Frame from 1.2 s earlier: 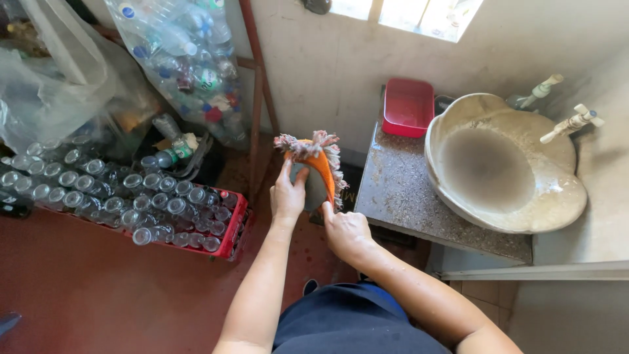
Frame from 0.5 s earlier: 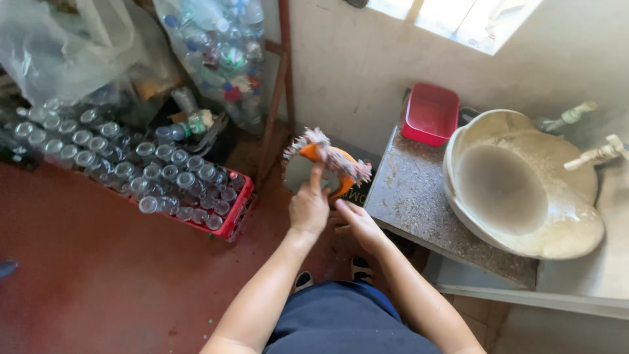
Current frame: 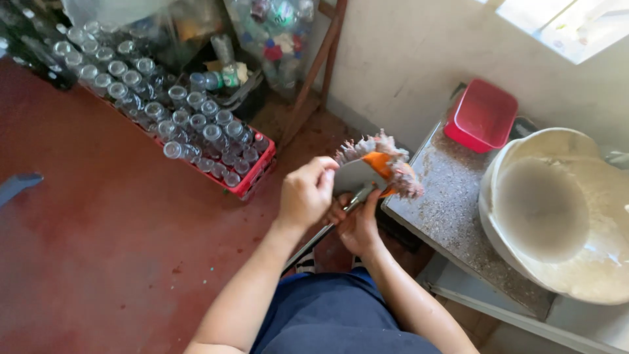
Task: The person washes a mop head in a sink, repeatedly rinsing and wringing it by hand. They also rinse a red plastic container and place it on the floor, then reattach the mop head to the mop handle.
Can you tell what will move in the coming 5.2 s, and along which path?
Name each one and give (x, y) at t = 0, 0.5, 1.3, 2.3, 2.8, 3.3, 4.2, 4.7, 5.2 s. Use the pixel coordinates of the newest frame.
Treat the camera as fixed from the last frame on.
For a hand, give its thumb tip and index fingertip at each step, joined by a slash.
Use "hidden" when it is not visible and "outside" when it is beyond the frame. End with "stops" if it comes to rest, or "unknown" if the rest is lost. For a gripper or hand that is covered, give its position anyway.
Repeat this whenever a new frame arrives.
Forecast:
mop with orange fringed head and metal handle: (371, 173) (390, 188) (396, 189) (385, 186) (382, 190) (387, 200) (385, 191) (391, 189) (399, 191)
left hand: (332, 174)/(338, 170) (377, 190)/(379, 177) (374, 193)/(359, 197) (361, 190)/(359, 176) (349, 192)/(346, 179) (357, 217)/(353, 219) (304, 167)/(310, 174) (286, 151)/(320, 147) (328, 162)/(360, 166)
right hand: (385, 191)/(343, 201) (394, 204)/(364, 223) (381, 195)/(365, 215) (374, 186)/(363, 207) (371, 190)/(359, 209) (370, 192)/(364, 221) (379, 191)/(361, 217) (391, 189)/(368, 212) (355, 207)/(363, 189)

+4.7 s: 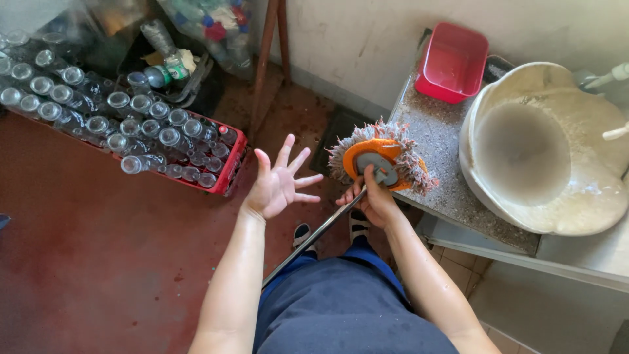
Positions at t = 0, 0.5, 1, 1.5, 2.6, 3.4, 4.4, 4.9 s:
mop with orange fringed head and metal handle: (376, 163) (386, 163) (387, 157) (367, 137) (503, 55) (504, 71) (502, 70) (447, 41)
left hand: (256, 148)/(293, 134) (302, 152)/(339, 147) (313, 176)/(316, 170) (330, 194)/(323, 194) (442, 137)/(433, 137) (454, 149)/(441, 145) (453, 147)/(440, 138) (410, 112)/(397, 102)
right hand: (376, 163)/(356, 191) (342, 189)/(349, 167) (346, 179)/(353, 168) (343, 202)/(344, 190) (540, 146)/(560, 143) (521, 143)/(543, 108) outside/(586, 44) (523, 97)/(497, 82)

